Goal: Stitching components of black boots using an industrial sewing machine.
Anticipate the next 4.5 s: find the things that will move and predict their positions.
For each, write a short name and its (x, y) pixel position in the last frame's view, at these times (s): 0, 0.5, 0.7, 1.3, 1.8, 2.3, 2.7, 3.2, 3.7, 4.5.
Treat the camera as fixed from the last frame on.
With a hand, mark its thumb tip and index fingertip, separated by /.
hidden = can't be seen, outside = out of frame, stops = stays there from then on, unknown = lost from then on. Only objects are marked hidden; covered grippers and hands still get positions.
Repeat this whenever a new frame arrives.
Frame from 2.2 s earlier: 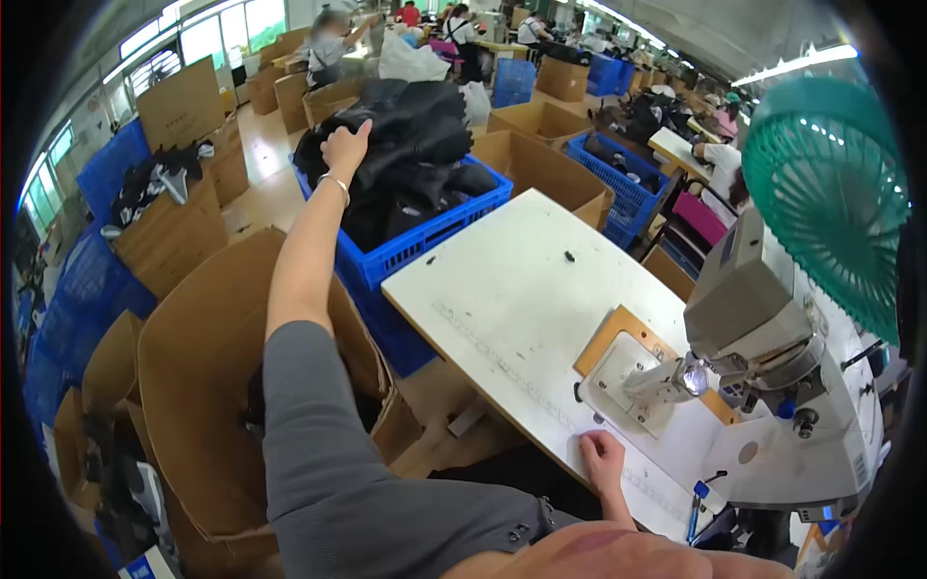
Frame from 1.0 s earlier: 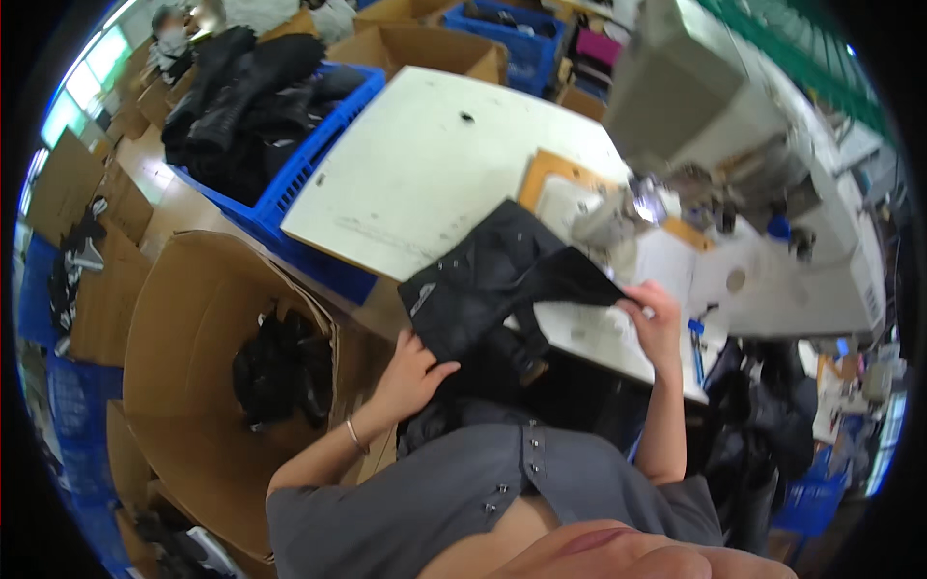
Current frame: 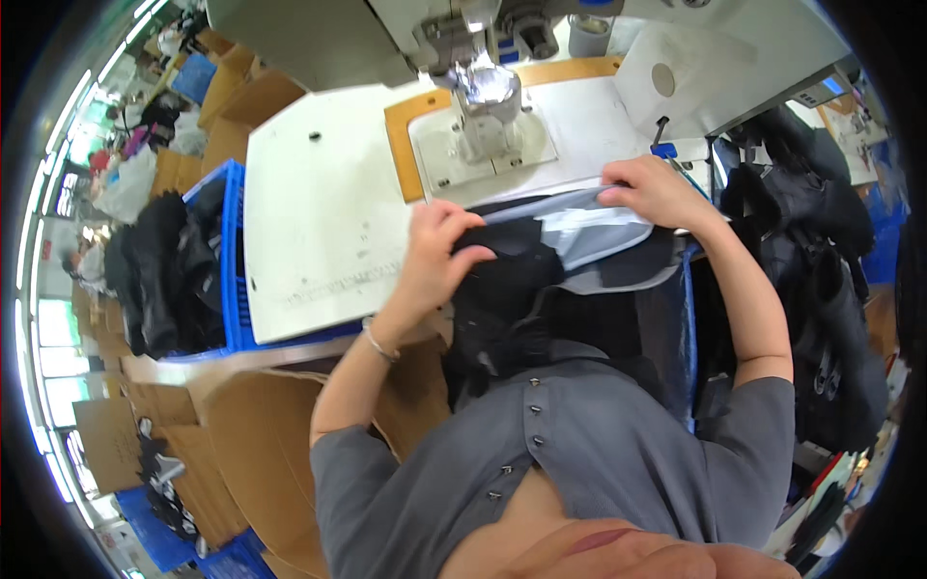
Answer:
black boot upper with straps: (529, 282) (518, 297) (499, 308) (516, 306) (511, 302) (499, 271) (490, 246) (489, 228) (485, 216) (462, 218)
left hand: (494, 256)/(491, 225) (525, 222)/(501, 225) (483, 226)/(469, 243) (502, 228)/(487, 234) (503, 210)/(493, 211) (498, 158)/(488, 174) (475, 122)/(458, 135) (452, 95)/(452, 83) (450, 91)/(450, 71) (456, 84)/(453, 65)
right hand: (604, 203)/(611, 194) (556, 241)/(575, 230) (500, 268)/(515, 259) (590, 265)/(539, 219) (555, 208)/(560, 188) (553, 161)/(561, 153) (526, 114)/(531, 102) (546, 86)/(559, 76) (550, 73)/(569, 69) (511, 153)/(488, 143)

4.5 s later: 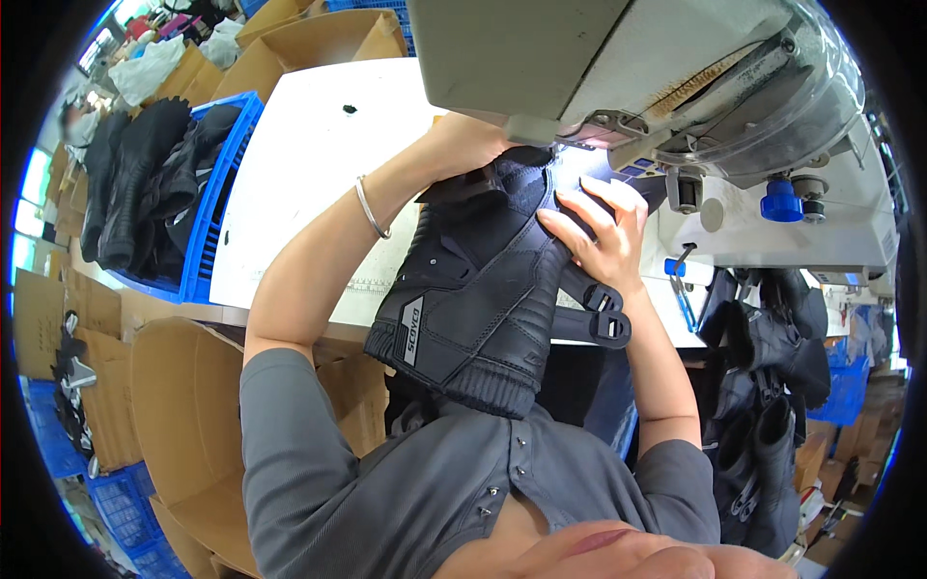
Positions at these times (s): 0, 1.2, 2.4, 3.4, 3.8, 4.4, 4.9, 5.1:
black boot upper with straps: (485, 275) (468, 258) (470, 255) (486, 264) (499, 265) (519, 269) (521, 267) (533, 269)
right hand: (557, 229)/(544, 214) (551, 217)/(547, 196) (547, 236)/(549, 199) (562, 230)/(558, 192) (569, 221)/(559, 188) (587, 208)/(574, 187) (583, 214)/(576, 184) (588, 204)/(586, 174)

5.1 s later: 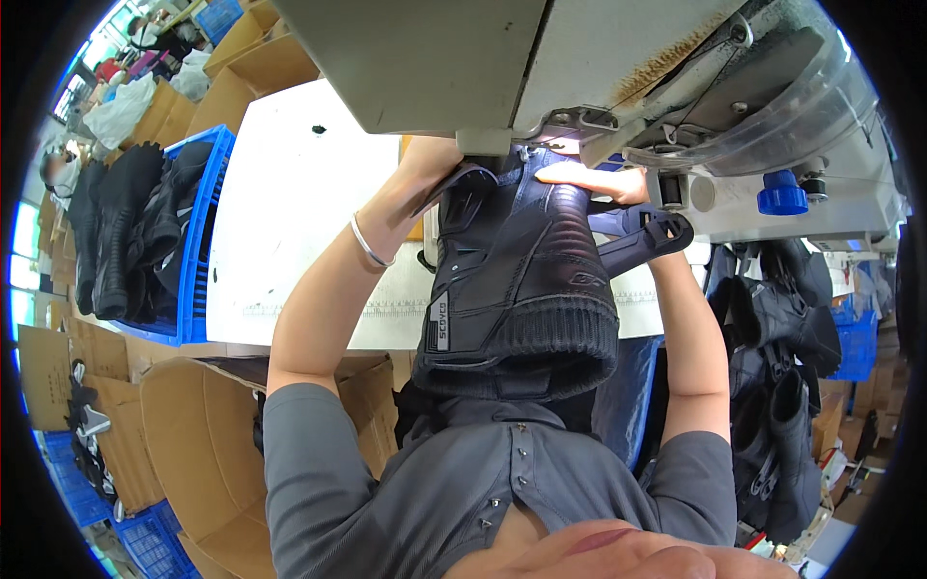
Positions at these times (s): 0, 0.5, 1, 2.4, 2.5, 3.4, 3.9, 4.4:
black boot upper with straps: (521, 272) (538, 266) (533, 263) (588, 212) stops
left hand: (495, 127)/(501, 118) (484, 135)/(492, 128) (488, 124)/(493, 110) (496, 154)/(500, 130) (493, 164)/(500, 140) (490, 165)/(500, 150) (482, 169)/(494, 156) (488, 166)/(495, 147)
right hand: (571, 197)/(566, 167) (597, 196)/(599, 168) (607, 207)/(612, 176) (824, 288)/(838, 272) (877, 287)/(883, 276) (883, 214)/(886, 200) (887, 215)/(890, 198) (891, 216)/(887, 202)

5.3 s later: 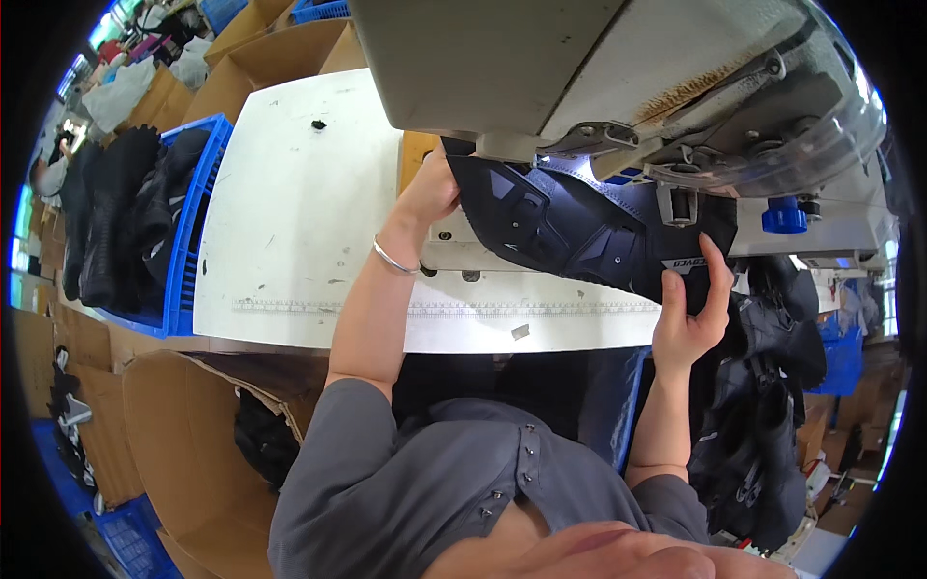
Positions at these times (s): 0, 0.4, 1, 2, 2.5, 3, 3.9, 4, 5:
black boot upper with straps: (587, 229) (587, 227) (513, 199) (532, 210) (540, 206) (541, 203) (543, 198) stops
left hand: (481, 154)/(493, 142) (478, 150)/(490, 152) (469, 281)/(469, 257) (497, 231)/(521, 194) (502, 233)/(523, 194) (505, 224)/(525, 187) (507, 212)/(521, 187) (507, 212)/(521, 187) (490, 188)/(508, 169)
right hand: (665, 269)/(700, 240) (676, 252)/(708, 224) (663, 137)/(653, 121) (585, 181)/(595, 181) (584, 183)/(594, 180) (596, 176)/(598, 162) (584, 173)/(596, 177) (584, 173)/(597, 177) (586, 170)/(591, 184)

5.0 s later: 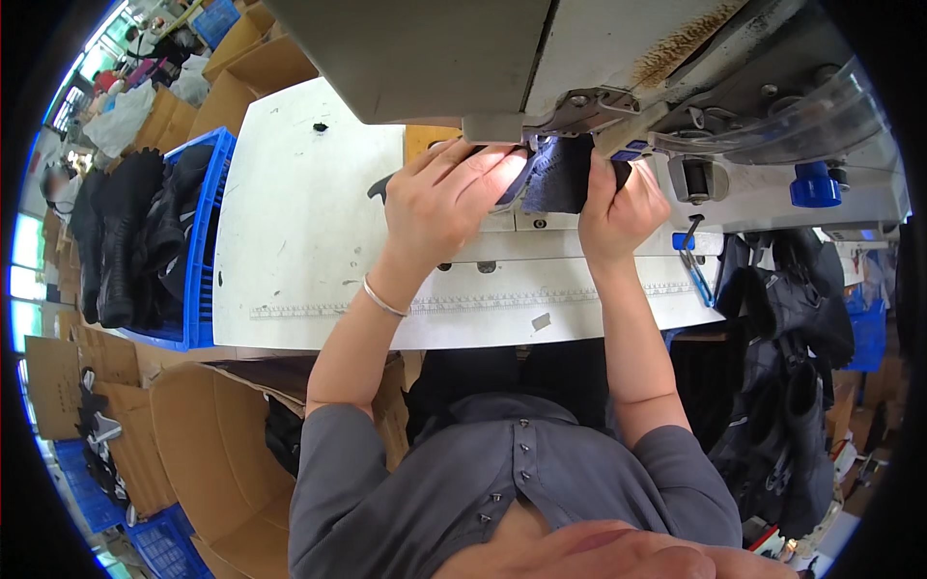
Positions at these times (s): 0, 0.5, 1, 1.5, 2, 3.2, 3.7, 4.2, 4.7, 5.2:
black boot upper with straps: (543, 174) (543, 168) (495, 168) (328, 199) (283, 278) hidden (252, 468) stops
black boot upper with straps: (125, 232) (125, 232) (125, 232) (125, 232) (125, 232) (148, 233) (450, 316) (517, 347) (522, 356) (523, 352)
left hand: (495, 176)/(511, 154) (484, 179)/(508, 155) (520, 138)/(515, 139) (385, 264)/(337, 220) (363, 364)/(316, 302) (131, 353)/(138, 337) (395, 437)/(403, 435) (528, 328)/(527, 280) (519, 295)/(505, 292) (526, 306)/(504, 306)
right hand: (593, 149)/(601, 163) (589, 151)/(593, 152) (599, 125)/(615, 109) (533, 290)/(503, 289) (416, 311)/(396, 311) (465, 301)/(459, 276) (568, 293)/(559, 274) (566, 294)/(581, 270) (501, 344)/(512, 336) (548, 291)/(542, 282)

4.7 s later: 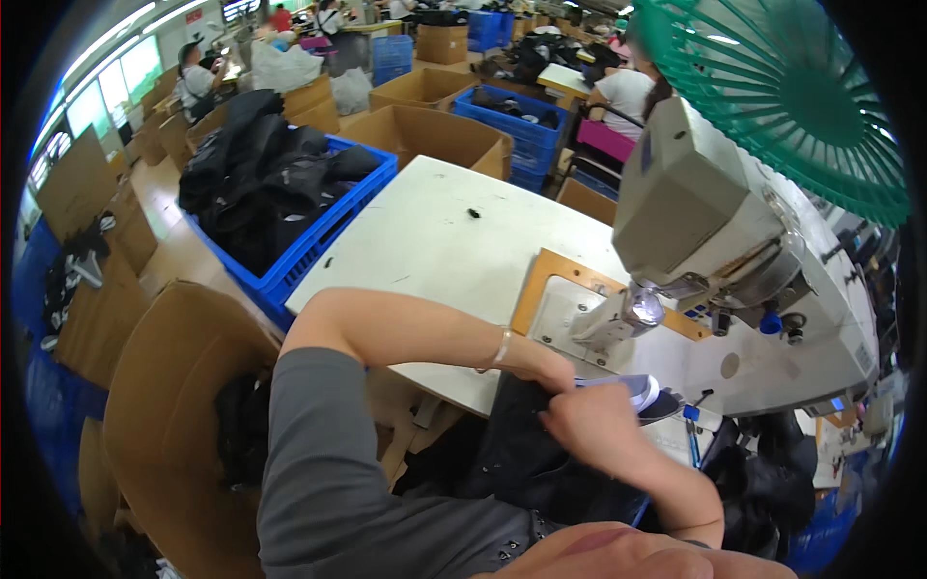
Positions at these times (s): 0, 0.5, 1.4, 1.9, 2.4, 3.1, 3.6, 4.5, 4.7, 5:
black boot upper with straps: (543, 456) (545, 453) (547, 452) (548, 448) (545, 448) (541, 452) (546, 450) (574, 408) (563, 402) (564, 395)
left hand: (573, 405)/(559, 401) (581, 409)/(563, 404) (590, 391)/(579, 384) (588, 386)/(575, 388) (585, 386)/(576, 389) (583, 387)/(571, 387) (588, 387)/(578, 391) (638, 304)/(628, 310) (642, 296)/(636, 303) (639, 291)/(638, 294)
right hand: (562, 421)/(570, 420) (607, 401)/(602, 396) (621, 407)/(640, 396) (609, 388)/(621, 386) (607, 388)/(624, 391) (601, 411)/(626, 400) (602, 372)/(615, 383) (668, 302)/(662, 287) (661, 294)/(658, 287) (662, 297)/(674, 277)

